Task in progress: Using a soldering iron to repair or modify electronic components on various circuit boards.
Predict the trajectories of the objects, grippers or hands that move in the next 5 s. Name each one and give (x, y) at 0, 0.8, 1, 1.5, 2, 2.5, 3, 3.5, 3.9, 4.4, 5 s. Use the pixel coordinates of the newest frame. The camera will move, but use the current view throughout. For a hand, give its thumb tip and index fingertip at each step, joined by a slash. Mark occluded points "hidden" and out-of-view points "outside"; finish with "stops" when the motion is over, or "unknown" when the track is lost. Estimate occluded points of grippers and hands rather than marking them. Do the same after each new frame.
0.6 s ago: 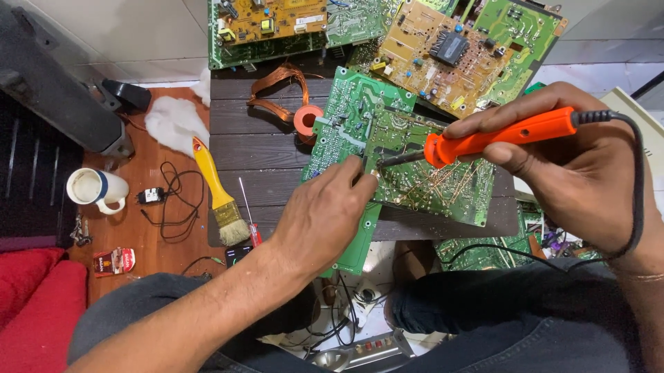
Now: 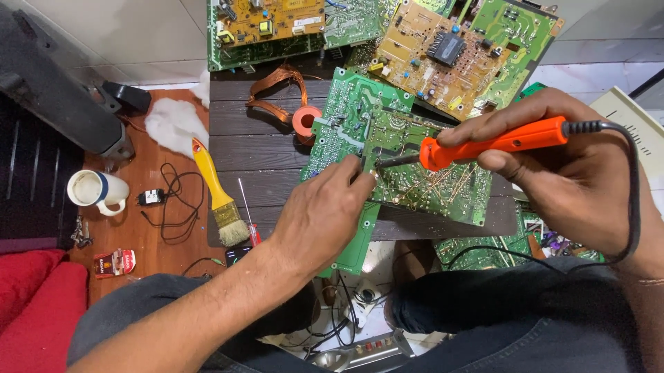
orange soldering iron: (482, 144) (479, 147) (479, 147) (484, 138) (485, 135) (479, 146) (476, 158) (487, 140) (483, 145) (477, 155) (469, 176)
right hand: (477, 154)/(475, 136) (477, 157)/(478, 141) (478, 155)/(471, 142) (477, 142)/(475, 122) (484, 136)/(483, 119) (473, 155)/(479, 138) (472, 169)/(460, 154) (481, 144)/(482, 124) (477, 154)/(477, 129) (477, 166)/(472, 147) (481, 172)/(463, 180)

